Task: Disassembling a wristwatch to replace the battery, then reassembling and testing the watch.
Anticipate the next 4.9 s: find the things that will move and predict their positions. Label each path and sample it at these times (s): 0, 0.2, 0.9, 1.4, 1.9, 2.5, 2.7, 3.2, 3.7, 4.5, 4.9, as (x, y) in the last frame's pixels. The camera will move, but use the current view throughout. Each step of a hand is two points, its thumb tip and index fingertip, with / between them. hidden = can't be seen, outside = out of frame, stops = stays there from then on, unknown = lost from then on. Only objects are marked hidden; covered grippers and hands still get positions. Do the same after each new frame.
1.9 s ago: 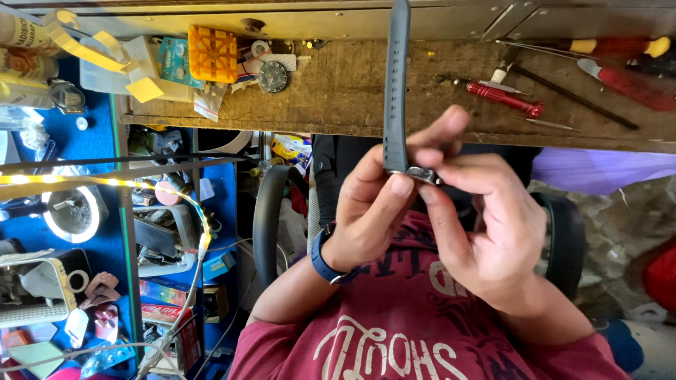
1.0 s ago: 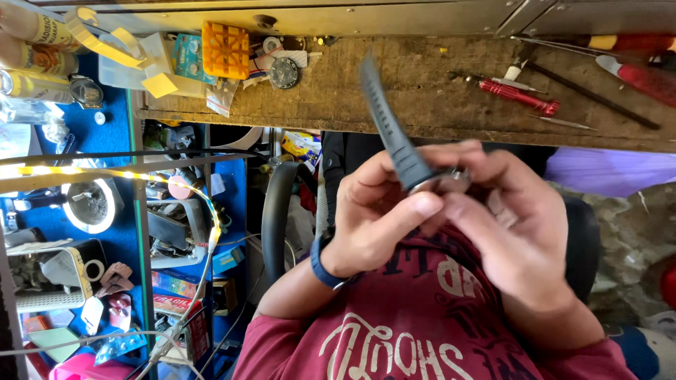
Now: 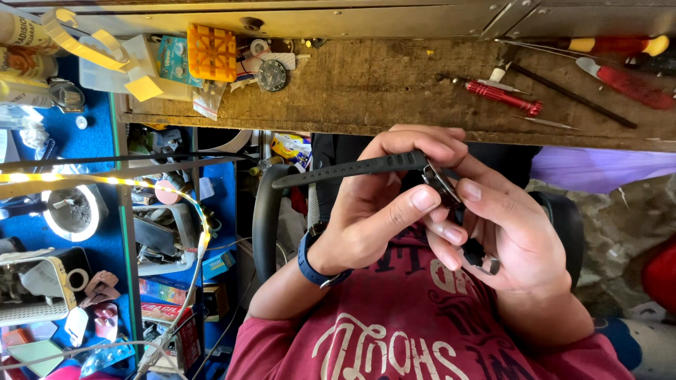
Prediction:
black wristwatch with rubber strap: (440, 184) (442, 185) (446, 166) (447, 162) (471, 165) (466, 169) (467, 172) (464, 174) (456, 169) stops
left hand: (424, 191)/(443, 155) (428, 189)/(450, 148) (421, 176)/(446, 148) (420, 172)/(440, 147) (422, 192)/(429, 127) (444, 198)/(445, 142) (446, 202)/(445, 144) (445, 208)/(443, 148) (437, 202)/(430, 147) stops
right hand: (466, 188)/(428, 157) (466, 188)/(430, 157) (439, 182)/(478, 157) (439, 179)/(483, 153) (502, 144)/(504, 169) (494, 145)/(496, 169) (496, 148)/(498, 170) (489, 151)/(501, 169) (487, 152)/(504, 160) (487, 182)/(513, 171) (492, 182)/(512, 163)

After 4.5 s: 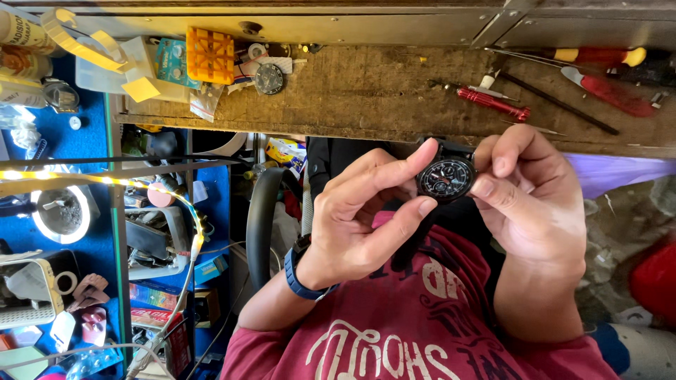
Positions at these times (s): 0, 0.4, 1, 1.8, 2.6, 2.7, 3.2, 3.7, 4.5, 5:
black wristwatch with rubber strap: (447, 176) (449, 175) (463, 182) (455, 185) (461, 183) (460, 183) (460, 178) (606, 146) (571, 159) (407, 200)
left hand: (430, 200)/(426, 147) (434, 199)/(424, 145) (446, 205)/(441, 151) (439, 209)/(436, 153) (444, 208)/(439, 149) (443, 207)/(437, 149) (444, 204)/(443, 145) (487, 214)/(489, 120) (407, 214)/(414, 146) (377, 189)/(390, 166)
right hand: (479, 184)/(504, 173) (484, 184)/(503, 166) (493, 187)/(524, 183) (491, 198)/(507, 162) (494, 192)/(504, 166) (494, 192)/(503, 166) (500, 191)/(489, 156) (623, 171)/(623, 122) (543, 201)/(596, 117) (418, 229)/(427, 172)

